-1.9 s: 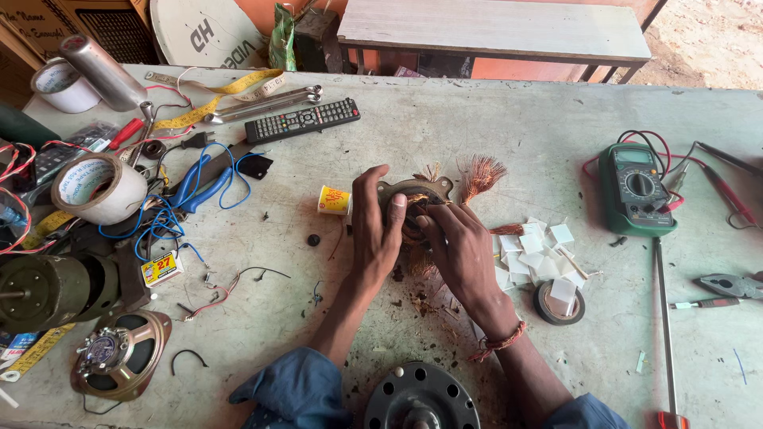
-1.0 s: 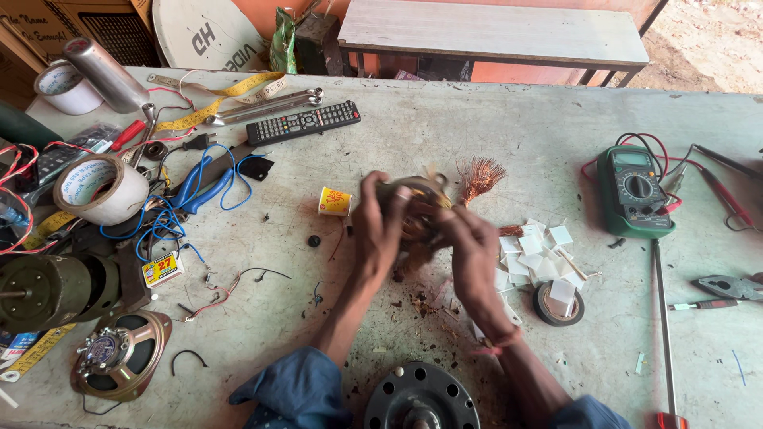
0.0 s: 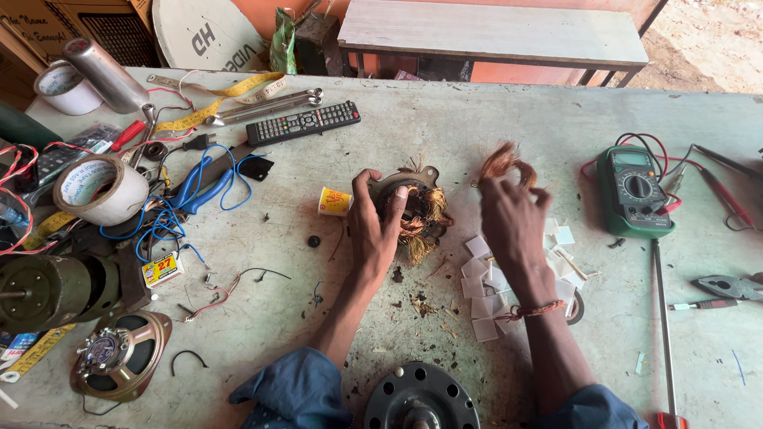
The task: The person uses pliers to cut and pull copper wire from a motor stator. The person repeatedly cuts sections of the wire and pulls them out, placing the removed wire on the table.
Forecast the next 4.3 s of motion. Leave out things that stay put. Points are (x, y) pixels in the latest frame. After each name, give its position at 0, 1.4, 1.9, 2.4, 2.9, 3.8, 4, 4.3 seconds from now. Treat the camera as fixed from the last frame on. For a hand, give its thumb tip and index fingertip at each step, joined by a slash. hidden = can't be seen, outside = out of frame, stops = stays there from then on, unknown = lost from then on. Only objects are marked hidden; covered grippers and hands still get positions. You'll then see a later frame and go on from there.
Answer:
motor stator with copper windings: (411, 211) (432, 205) (429, 200) (426, 198) (426, 198) (411, 203) (412, 203) (421, 200)
frayed copper wire bundle: (501, 167) (541, 161) stops
left hand: (403, 189)/(380, 175) (400, 192)/(417, 179) (400, 196)/(406, 186) (419, 203)/(408, 189) (418, 195)/(410, 195) (384, 171)/(384, 194) (386, 176)/(386, 179) (422, 196)/(403, 172)
right hand: (490, 198)/(483, 194) (428, 211)/(437, 222) (436, 206)/(429, 224) (436, 206)/(427, 215) (439, 207)/(433, 225) (422, 238)/(417, 206) (423, 236)/(426, 212) (417, 242)/(425, 220)

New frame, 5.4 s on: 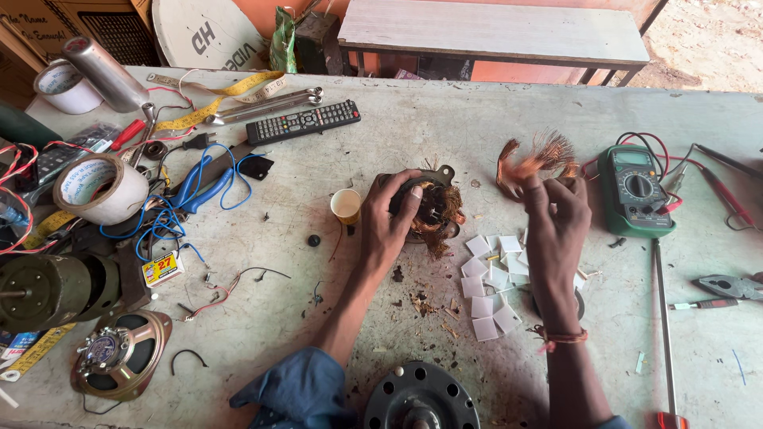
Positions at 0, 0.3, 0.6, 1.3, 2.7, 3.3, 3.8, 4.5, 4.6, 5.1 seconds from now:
motor stator with copper windings: (427, 209) (426, 209) (427, 207) (438, 193) (425, 212) (430, 215) (428, 217) (434, 220) stops
looped copper wire bundle: (536, 174) (507, 183) stops
left hand: (416, 191)/(416, 176) (418, 190)/(417, 174) (417, 204)/(416, 174) (441, 206)/(424, 165) (406, 226)/(416, 185) (408, 227)/(424, 189) (404, 227)/(425, 182) (416, 189)/(428, 194) (411, 187)/(423, 203) (407, 184)/(401, 218)
right hand: (527, 179)/(518, 183) (493, 201)/(503, 186) (443, 206)/(455, 193) (473, 192)/(456, 182) (451, 209)/(455, 200) (467, 193)/(457, 184) (450, 192)/(454, 182) (460, 195)/(465, 185) stops

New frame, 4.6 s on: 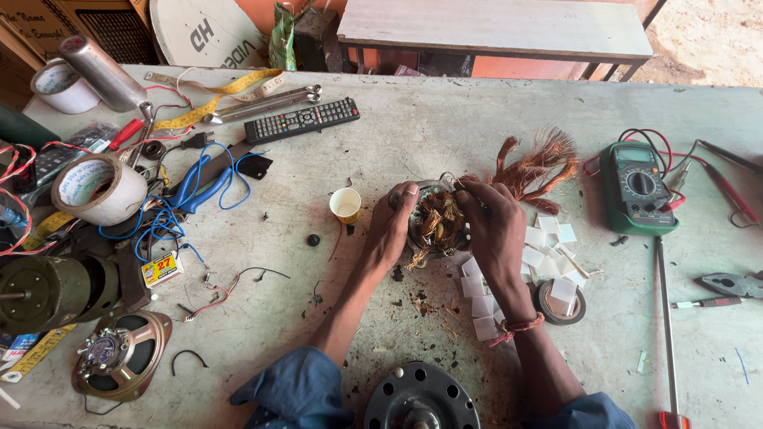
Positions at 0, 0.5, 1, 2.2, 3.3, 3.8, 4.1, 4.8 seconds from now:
motor stator with copper windings: (434, 218) (435, 218) (438, 216) (432, 205) (427, 202) (427, 206) (417, 211) (416, 211)
blue-handled needle-nose pliers: (200, 186) (200, 186) (200, 186) (200, 186) (200, 186) (200, 186) (200, 186) (200, 162)
left hand: (410, 186)/(422, 203) (406, 183)/(400, 217) (401, 181)/(395, 214) (449, 215)/(425, 200) (432, 192)/(421, 196) (435, 192)/(426, 197) (250, 173)/(240, 143) (209, 148)/(201, 149)
right hand: (462, 195)/(465, 184) (464, 197)/(463, 185) (464, 194)/(465, 182) (450, 202)/(457, 177) (451, 205)/(458, 200) (451, 207)/(449, 194) stops

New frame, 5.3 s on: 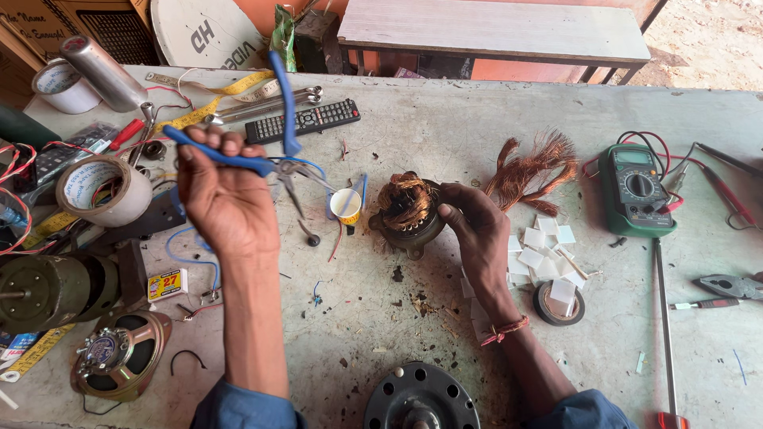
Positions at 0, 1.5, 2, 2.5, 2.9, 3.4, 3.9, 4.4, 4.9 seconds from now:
blue-handled needle-nose pliers: (274, 161) (231, 185) (302, 221) (340, 227) (238, 218) (292, 244) (427, 201) (532, 158) (489, 155)
small yellow paper cup: (346, 206) (346, 206) (346, 206) (346, 206) (346, 206) (346, 206) (356, 203) (203, 164) (166, 193)
tangled blue wire: (193, 238) (233, 233) (208, 239) (218, 239) (264, 226) (212, 232) (218, 239) (233, 232) (211, 236)
left hand: (186, 148)/(198, 139) (171, 130)/(186, 124) (280, 165)/(296, 160) (350, 176)/(359, 185) (173, 151)/(202, 139) (284, 171)/(303, 176) (357, 176)/(357, 163) (195, 181)/(189, 161) (360, 185)/(355, 174)
right hand: (441, 209)/(445, 190) (439, 203)/(443, 190) (330, 286)/(316, 250) (353, 265)/(350, 250) (342, 278)/(349, 268) (337, 280)/(342, 227) (439, 217)/(440, 219) (517, 193)/(503, 202) (490, 188)/(480, 190)

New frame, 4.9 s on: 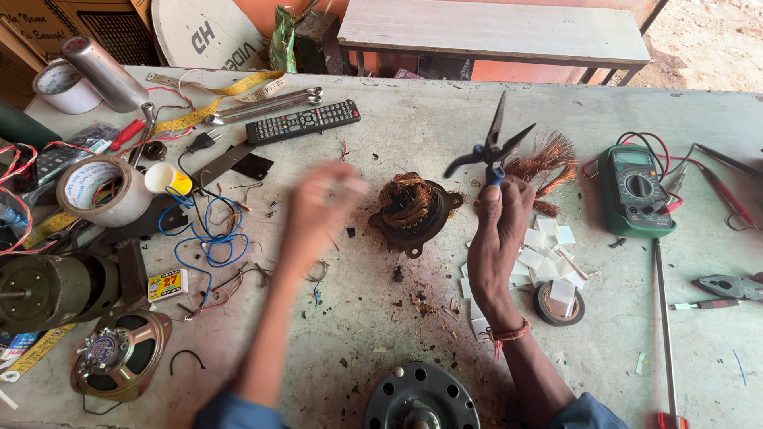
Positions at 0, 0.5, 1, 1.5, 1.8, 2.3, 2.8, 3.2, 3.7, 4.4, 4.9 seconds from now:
motor stator with copper windings: (412, 211) (407, 196) (408, 197) (408, 198) (408, 200) (410, 201) (404, 202) stops
blue-handled needle-nose pliers: (491, 156) (486, 156) (468, 221) (457, 241) (457, 241) (451, 253) (450, 252) (442, 249) (444, 249) (442, 241) (442, 248)
left hand: (361, 186)/(357, 175) (399, 198)/(402, 181) (405, 185)/(401, 197) (406, 186)/(398, 196) (407, 197)/(396, 207) (415, 196)/(404, 206) (432, 191)/(423, 177) (416, 181)/(420, 169) (395, 185)/(404, 176) (391, 172)/(390, 173) (396, 178)/(400, 154)
right hand: (493, 189)/(482, 191) (479, 191)/(477, 171) (492, 237)/(464, 231) (490, 242)/(455, 256) (489, 237)/(456, 250) (439, 274)/(457, 280) (472, 258)/(447, 264) (433, 268)/(452, 272) (458, 251)/(440, 264) (439, 256)/(453, 253) (448, 249)/(425, 277)

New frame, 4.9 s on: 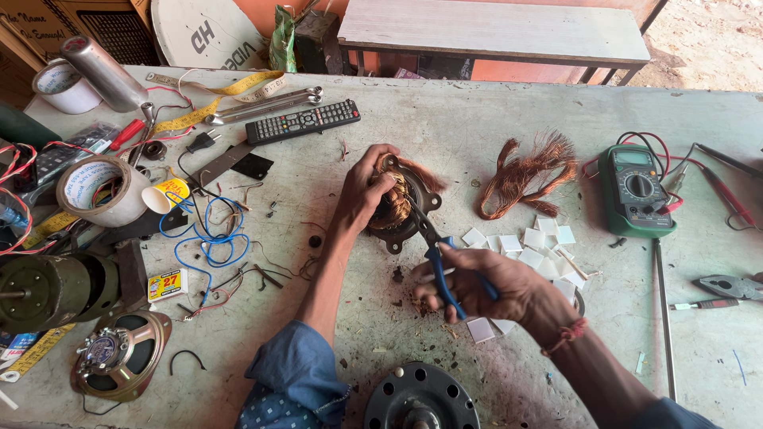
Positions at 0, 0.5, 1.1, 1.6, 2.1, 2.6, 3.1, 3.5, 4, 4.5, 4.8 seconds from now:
motor stator with copper windings: (397, 203) (397, 205) (397, 211) (397, 213) (397, 215) (397, 213) (397, 212) (399, 213) (400, 211) (402, 216) (402, 218)
blue-handled needle-nose pliers: (440, 248) (426, 252) (453, 243) (440, 260) (434, 259) (439, 257) (440, 248) (442, 259) (438, 255) (441, 266) (443, 262)
left hand: (394, 178)/(398, 153) (394, 157)/(400, 173) (392, 155)/(392, 184) (388, 158)/(399, 181) (395, 159)/(394, 184) (389, 157)/(390, 184) (389, 157)/(399, 179) (393, 156)/(401, 178) (389, 153)/(399, 179) (395, 161)/(405, 182) (400, 159)/(409, 182)
right hand: (446, 249)/(423, 277) (412, 283)/(433, 293) (470, 254)/(475, 242) (451, 259)/(441, 270) (440, 268)/(452, 279) (434, 269)/(435, 279) (451, 257)/(466, 263) (438, 275)/(438, 282) (430, 264)/(449, 277) (437, 279)/(439, 289) (427, 271)/(436, 291)

